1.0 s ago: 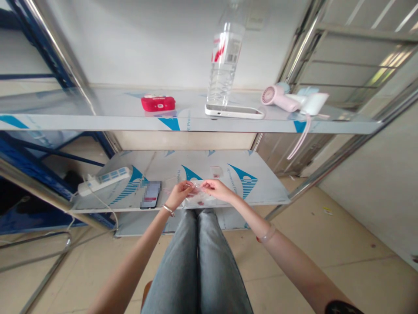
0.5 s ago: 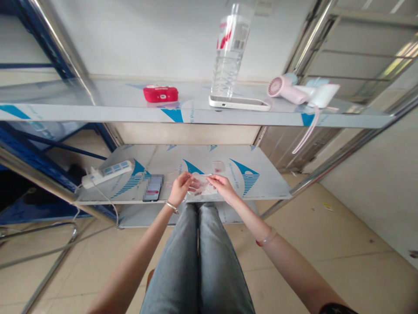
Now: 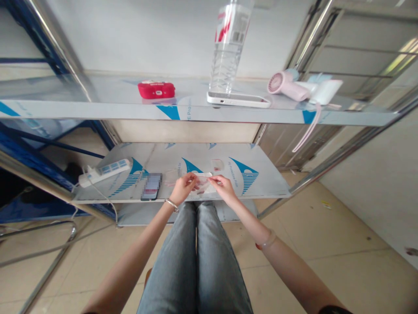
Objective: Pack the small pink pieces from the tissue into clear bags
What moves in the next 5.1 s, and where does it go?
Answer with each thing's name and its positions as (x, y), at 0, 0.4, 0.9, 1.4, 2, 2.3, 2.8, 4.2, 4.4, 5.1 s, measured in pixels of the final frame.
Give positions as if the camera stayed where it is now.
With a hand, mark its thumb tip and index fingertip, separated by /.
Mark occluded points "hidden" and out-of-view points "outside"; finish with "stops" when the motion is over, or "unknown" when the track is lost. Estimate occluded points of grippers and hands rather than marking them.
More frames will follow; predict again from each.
small clear zip bag: (203, 183) (204, 184) (209, 183) (209, 199) (212, 205) (213, 206) (214, 209) (218, 170) (219, 167) (217, 165)
left hand: (200, 179)/(198, 181) (201, 181)/(199, 183) (210, 179)/(208, 181) (211, 194)/(212, 199) (211, 197)/(206, 199) (211, 200)/(208, 203) (212, 206)/(210, 207) (204, 206)/(208, 195) (199, 208)/(206, 195) (198, 207)/(205, 196)
right hand: (209, 179)/(208, 180) (210, 179)/(210, 181) (211, 179)/(210, 180) (212, 195)/(212, 199) (214, 200)/(216, 205) (216, 201)/(216, 204) (216, 209)/(214, 208) (221, 172)/(218, 171) (219, 169)/(218, 166) (219, 169)/(222, 164)

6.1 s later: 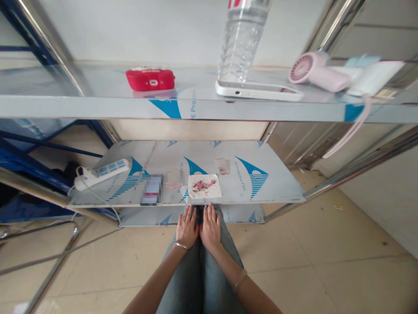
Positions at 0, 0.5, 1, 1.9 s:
left hand: (195, 224)/(196, 209) (196, 225)/(197, 214) (196, 226)/(196, 218) (196, 226)/(196, 217)
right hand: (205, 222)/(206, 207) (203, 222)/(203, 212) stops

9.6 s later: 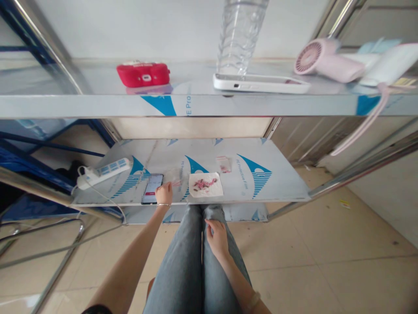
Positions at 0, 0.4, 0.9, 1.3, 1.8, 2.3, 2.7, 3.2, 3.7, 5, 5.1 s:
small clear zip bag: (172, 183) (193, 210) (198, 212) (199, 206) (200, 207) (200, 206) (199, 206) (207, 206) (203, 209) (193, 196) (194, 194)
left hand: (170, 185)/(172, 185) (191, 209)/(191, 209) (204, 212)/(204, 220) (203, 212)/(202, 219) (203, 214)/(205, 224) (201, 214)/(202, 222) (200, 213)/(203, 223) (200, 212)/(200, 216) (207, 217)/(207, 222) (195, 202)/(190, 190) (196, 201)/(192, 189)
right hand: (210, 226)/(204, 220) (205, 215)/(201, 220) (201, 207)/(204, 227) (202, 209)/(208, 223) (203, 214)/(204, 225) (204, 212)/(204, 223) (204, 218)/(200, 222) (215, 211)/(212, 213) (209, 221)/(205, 215) (210, 190)/(209, 191) (212, 187)/(212, 188)

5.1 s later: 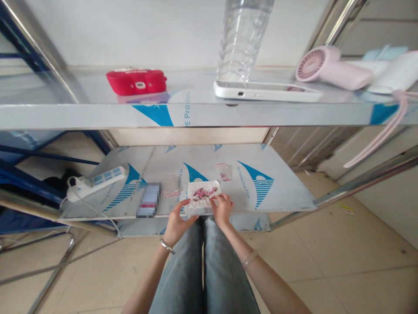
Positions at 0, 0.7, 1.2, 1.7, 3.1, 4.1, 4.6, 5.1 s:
small clear zip bag: (194, 208) (190, 207) (187, 206) (193, 205) (188, 203) (190, 199) (193, 200) (192, 201)
left hand: (196, 215)/(191, 202) (195, 212)/(190, 200) (190, 212)/(187, 197) (198, 210)/(192, 197) (193, 209)/(189, 196) (193, 206)/(190, 192) (197, 207)/(195, 195) (196, 209)/(194, 195)
right hand: (212, 198)/(212, 199) (208, 194)/(207, 194) (205, 199)/(203, 199) (198, 194)/(199, 195) (203, 189)/(202, 189) (214, 186)/(215, 189) (199, 185)/(199, 185) (202, 188)/(201, 188)

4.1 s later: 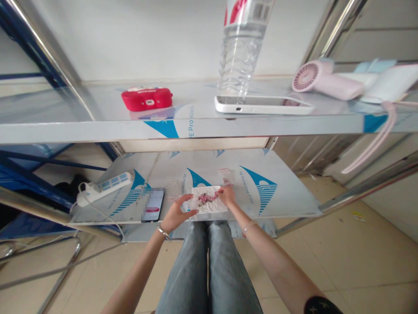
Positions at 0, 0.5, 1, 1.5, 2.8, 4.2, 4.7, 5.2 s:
small clear zip bag: (193, 204) (197, 205) (196, 206) (192, 207) (196, 207) (196, 207) (204, 214) (209, 214)
left hand: (197, 211)/(194, 197) (201, 212)/(199, 200) (200, 214)/(198, 200) (197, 212)/(195, 200) (199, 212)/(197, 200) (201, 210)/(196, 197) (196, 205)/(202, 197) (211, 213)/(212, 207)
right hand: (217, 191)/(218, 194) (203, 190)/(203, 190) (206, 193)/(204, 193) (216, 202)/(214, 200) (199, 201)/(200, 203) (201, 201)/(199, 201) (206, 206)/(203, 199) (213, 206)/(211, 205)

